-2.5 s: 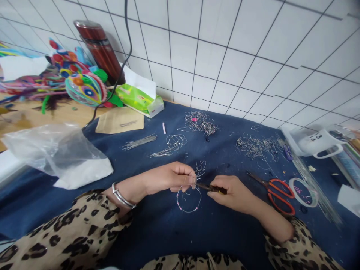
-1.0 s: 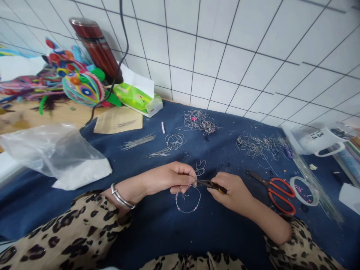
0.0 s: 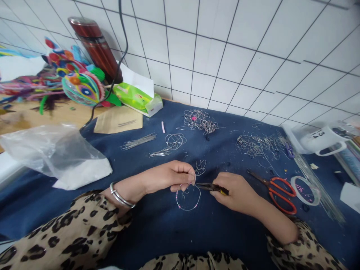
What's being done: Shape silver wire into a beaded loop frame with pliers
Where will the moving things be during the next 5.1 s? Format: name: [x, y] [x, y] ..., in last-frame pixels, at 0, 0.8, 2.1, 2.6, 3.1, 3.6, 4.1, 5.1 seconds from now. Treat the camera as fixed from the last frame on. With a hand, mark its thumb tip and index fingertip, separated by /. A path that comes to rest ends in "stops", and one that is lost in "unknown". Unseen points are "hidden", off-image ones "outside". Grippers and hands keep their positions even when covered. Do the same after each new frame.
silver wire loop with pink beads: [188, 197] [188, 197] [188, 198] [189, 195] [192, 190] [191, 191] [190, 191] [189, 187]
pliers with black and yellow handles: [211, 187] [212, 185] [212, 187] [214, 183] [217, 181] [217, 181] [213, 184] [212, 181]
right hand: [215, 192]/[216, 191] [216, 188]/[217, 190] [216, 190]/[219, 192] [214, 188]/[216, 190] [216, 186]/[217, 189] [216, 187]/[218, 189] [214, 189]/[215, 190] [218, 184]/[218, 185]

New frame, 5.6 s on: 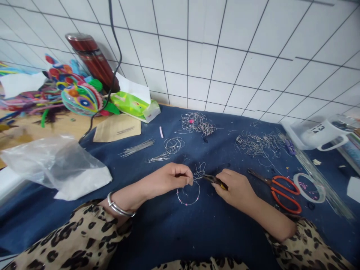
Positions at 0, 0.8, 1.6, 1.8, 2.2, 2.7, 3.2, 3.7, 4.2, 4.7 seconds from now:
silver wire loop with pink beads: [188, 193] [189, 193] [190, 196] [191, 194] [190, 193] [190, 194] [191, 190] [194, 173] [193, 172] [191, 177]
pliers with black and yellow handles: [214, 180] [210, 184] [207, 184] [206, 183] [205, 182] [205, 181] [206, 179] [208, 164] [207, 165] [205, 168]
left hand: [189, 181]/[192, 186] [190, 182]/[193, 188] [192, 184]/[194, 190] [193, 183]/[195, 189] [191, 182]/[194, 188] [192, 182]/[194, 189] [191, 179]/[194, 185] [195, 162]/[198, 168] [195, 162]/[197, 167] [194, 167]/[195, 172]
right hand: [216, 183]/[218, 184] [215, 187]/[215, 187] [215, 186]/[214, 182] [216, 185]/[214, 180] [215, 184]/[213, 178] [214, 183]/[212, 178] [214, 181]/[213, 177] [218, 165]/[217, 162] [216, 165]/[214, 162] [214, 169]/[214, 167]

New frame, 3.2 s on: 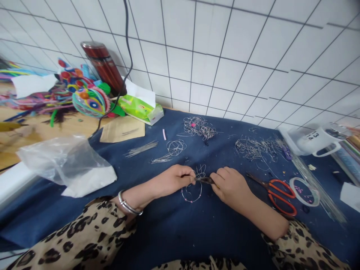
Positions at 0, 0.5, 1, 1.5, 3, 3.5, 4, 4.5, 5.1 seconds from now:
silver wire loop with pink beads: [192, 190] [195, 174] [194, 173] [192, 178] [191, 181] [191, 182] [191, 183] [190, 183] [195, 179]
pliers with black and yellow handles: [206, 180] [208, 166] [207, 167] [205, 170] [206, 174] [206, 176] [205, 177] [205, 177] [211, 174]
left hand: [193, 180]/[195, 186] [196, 164]/[199, 169] [196, 164]/[198, 169] [195, 169]/[196, 173] [200, 170]/[195, 177] [202, 170]/[194, 179] [202, 172]/[193, 179] [201, 171]/[192, 178] [198, 166]/[199, 172]
right hand: [213, 182]/[212, 179] [217, 167]/[216, 164] [215, 167]/[214, 165] [214, 171]/[213, 169] [216, 174]/[216, 174] [216, 175]/[216, 177] [216, 177]/[216, 179] [214, 179]/[216, 180] [212, 177]/[214, 180]

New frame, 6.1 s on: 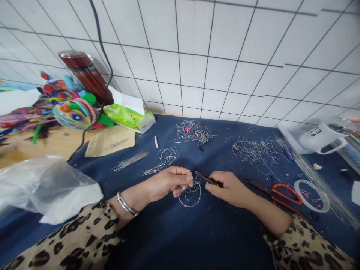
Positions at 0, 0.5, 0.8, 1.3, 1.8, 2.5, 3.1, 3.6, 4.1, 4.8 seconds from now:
silver wire loop with pink beads: [190, 194] [194, 201] [196, 201] [194, 203] [191, 196] [191, 197] [191, 197] [191, 196] [193, 197] [194, 193]
left hand: [193, 178]/[192, 186] [198, 183]/[197, 192] [198, 186]/[198, 194] [195, 189]/[198, 194] [190, 185]/[195, 189] [191, 184]/[195, 190] [192, 185]/[194, 190] [192, 184]/[195, 190] [193, 184]/[196, 191] [193, 182]/[195, 187]
right hand: [208, 186]/[213, 191] [205, 187]/[208, 191] [206, 188]/[210, 191] [206, 186]/[211, 189] [215, 182]/[214, 181] [214, 183]/[215, 184] [215, 186]/[217, 188] [216, 187]/[217, 188] [216, 191]/[220, 193] [213, 187]/[216, 190]

